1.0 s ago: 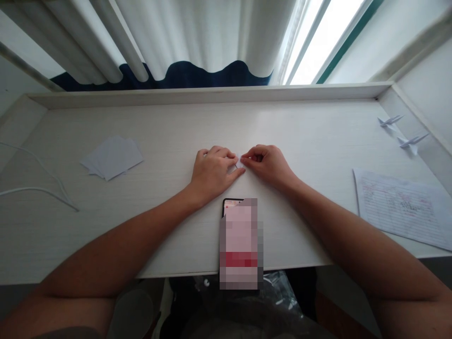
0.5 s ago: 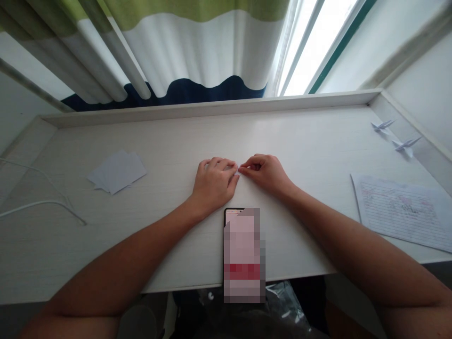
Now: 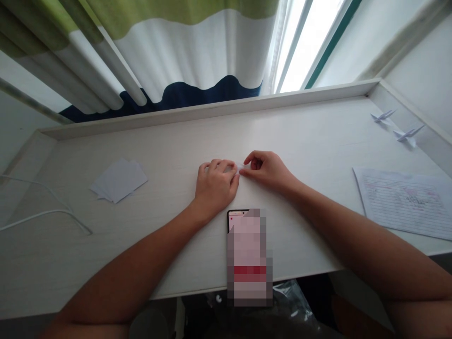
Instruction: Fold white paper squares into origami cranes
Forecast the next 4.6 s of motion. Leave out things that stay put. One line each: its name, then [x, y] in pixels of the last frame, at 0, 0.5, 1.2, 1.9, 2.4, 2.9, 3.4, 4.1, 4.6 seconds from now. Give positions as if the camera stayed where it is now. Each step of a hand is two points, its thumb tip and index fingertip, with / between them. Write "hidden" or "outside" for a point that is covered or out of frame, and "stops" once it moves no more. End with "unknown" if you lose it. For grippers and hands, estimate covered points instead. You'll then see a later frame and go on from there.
small folded white paper: [239, 170] [235, 169] [239, 178] [241, 176] [241, 176] [242, 178] [242, 180] stops
left hand: [236, 176]/[238, 172] [235, 175]/[235, 164] [238, 174]/[233, 177] [235, 178]/[238, 177] [237, 174]/[237, 170] [239, 175]/[239, 171] [238, 174]/[240, 175] [239, 177]/[245, 180] [241, 179]/[247, 183]
right hand: [242, 172]/[245, 169] [239, 169]/[237, 166] [240, 171]/[243, 175] [247, 175]/[250, 177] [245, 173]/[239, 170] [244, 174]/[243, 172] [247, 174]/[244, 176] [257, 170]/[247, 171] [250, 175]/[247, 178]

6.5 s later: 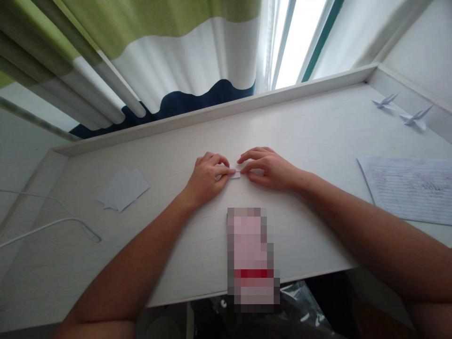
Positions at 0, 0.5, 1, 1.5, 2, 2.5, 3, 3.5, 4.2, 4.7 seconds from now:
right hand: [248, 173]/[240, 178] [238, 172]/[238, 173] [238, 173]/[238, 176] [240, 170]/[235, 170] [240, 169]/[237, 170] [245, 165]/[240, 170] [239, 173]/[235, 175] [240, 169]/[237, 165] [241, 170]/[238, 161] [241, 176]/[237, 162]

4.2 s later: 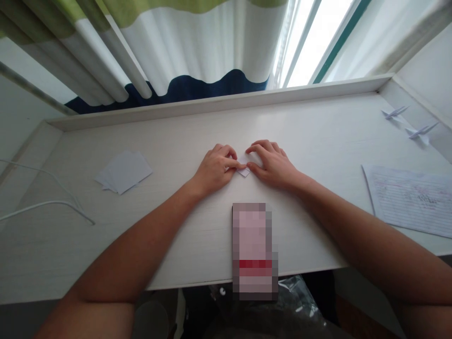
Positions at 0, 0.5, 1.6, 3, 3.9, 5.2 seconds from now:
small folded white paper: [244, 168] [242, 168] [242, 169] [245, 166] [245, 164] [249, 160]
left hand: [237, 167]/[245, 169] [237, 166]/[245, 170] [237, 165]/[245, 164] [235, 166]/[242, 167] [242, 168]/[242, 168] [249, 170]/[250, 171]
right hand: [248, 165]/[245, 155] [248, 171]/[244, 156] [246, 168]/[243, 158] [253, 168]/[248, 171] [250, 165]/[252, 171] [253, 161]/[251, 156]

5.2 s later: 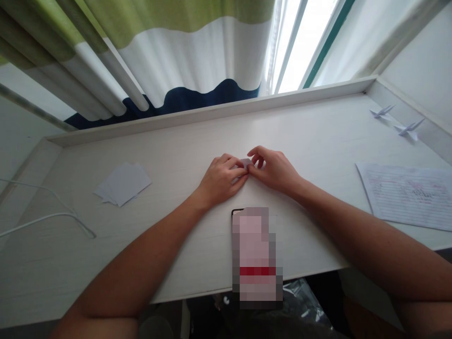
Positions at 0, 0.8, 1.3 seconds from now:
left hand: [247, 175]/[247, 176] [248, 179]/[245, 183] [239, 166]/[244, 165]

